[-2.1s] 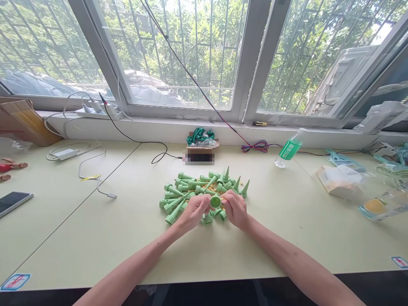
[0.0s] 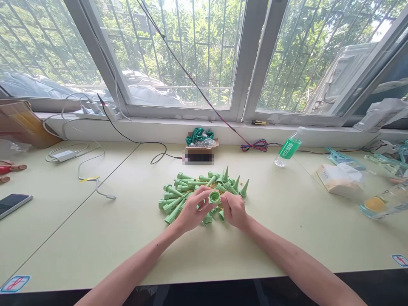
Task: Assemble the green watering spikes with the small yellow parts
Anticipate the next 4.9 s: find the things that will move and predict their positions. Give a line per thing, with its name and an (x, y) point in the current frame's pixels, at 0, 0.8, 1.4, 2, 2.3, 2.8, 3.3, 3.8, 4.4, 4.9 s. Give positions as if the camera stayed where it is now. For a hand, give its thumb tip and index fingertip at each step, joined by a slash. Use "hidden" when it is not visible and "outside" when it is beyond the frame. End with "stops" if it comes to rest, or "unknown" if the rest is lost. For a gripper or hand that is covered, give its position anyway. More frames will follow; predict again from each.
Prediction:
green watering spike: (215, 198) (215, 193) (212, 201) (217, 192) (219, 193) (213, 197) (217, 192) (215, 208) (217, 194) (214, 198)
left hand: (215, 204)/(217, 197) (215, 206)/(221, 198) (209, 194)/(206, 213) (213, 198)/(212, 196) (207, 193)/(213, 214) (214, 204)/(215, 209) (210, 194)/(210, 202) (217, 203)/(210, 209) (208, 191)/(214, 213) (214, 202)/(216, 205)

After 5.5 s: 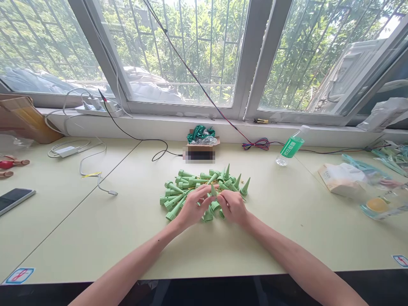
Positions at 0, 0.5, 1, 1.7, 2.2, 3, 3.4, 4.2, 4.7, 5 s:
green watering spike: (213, 193) (213, 190) (214, 191) (214, 189) (211, 186) (211, 194) (208, 191) (204, 191) stops
left hand: (214, 197)/(220, 192) (212, 198)/(220, 187) (214, 197)/(221, 190) (214, 194)/(221, 190) (214, 194)/(215, 191) (215, 199)/(211, 200) (211, 195)/(208, 195) (210, 192)/(208, 185) stops
right hand: (220, 197)/(223, 207) (214, 199)/(220, 208) (213, 198)/(219, 206) (213, 200)/(221, 208) (217, 194)/(223, 204) (255, 167)/(251, 173) (240, 180)/(242, 181) (248, 168)/(249, 172) (229, 187)/(227, 187) (220, 190)/(217, 189)

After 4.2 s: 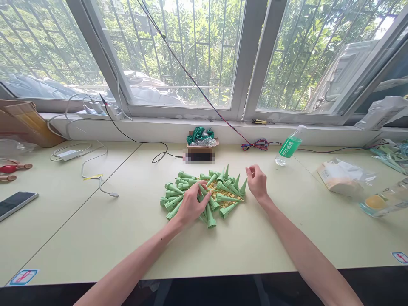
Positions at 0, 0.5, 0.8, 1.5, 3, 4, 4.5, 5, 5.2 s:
right hand: (247, 168)/(248, 172) (229, 188)/(226, 187) (219, 191)/(217, 190) (220, 190)/(215, 189) (217, 193)/(213, 192) stops

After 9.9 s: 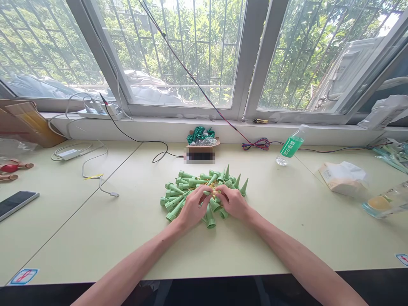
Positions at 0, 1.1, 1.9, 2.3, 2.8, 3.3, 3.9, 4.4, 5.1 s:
left hand: (210, 195)/(214, 194) (213, 197)/(215, 194) (212, 197)/(215, 198) (212, 199)/(215, 199) (212, 198)/(214, 200) (211, 197)/(213, 198) (211, 199)/(213, 201) (212, 200)/(215, 202) (211, 197)/(213, 198)
right hand: (217, 194)/(215, 194) (218, 194)/(215, 194) (217, 196)/(214, 196) (217, 197)/(216, 199) (217, 198)/(218, 202) (216, 198)/(216, 200) (216, 200)/(220, 205) stops

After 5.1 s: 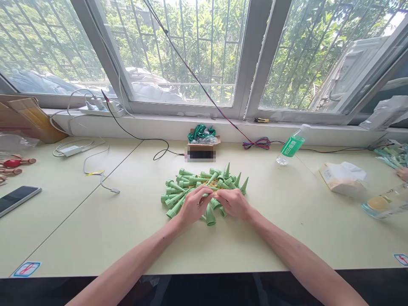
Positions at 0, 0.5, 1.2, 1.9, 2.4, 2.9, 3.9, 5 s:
green watering spike: (205, 196) (204, 197) (203, 201) (205, 202) (207, 202) (258, 160) (240, 174) (241, 172)
left hand: (211, 195)/(213, 196) (211, 195)/(213, 197) (213, 199)/(215, 188) (214, 202)/(219, 186) (214, 203)/(218, 185) (213, 200)/(217, 196) (212, 197)/(216, 196) (212, 196)/(216, 196)
right hand: (216, 196)/(220, 202) (215, 197)/(219, 203) (216, 195)/(221, 202) (216, 195)/(218, 199) (219, 193)/(219, 196) (259, 163)/(257, 167) (243, 171)/(246, 172) (240, 172)/(242, 180)

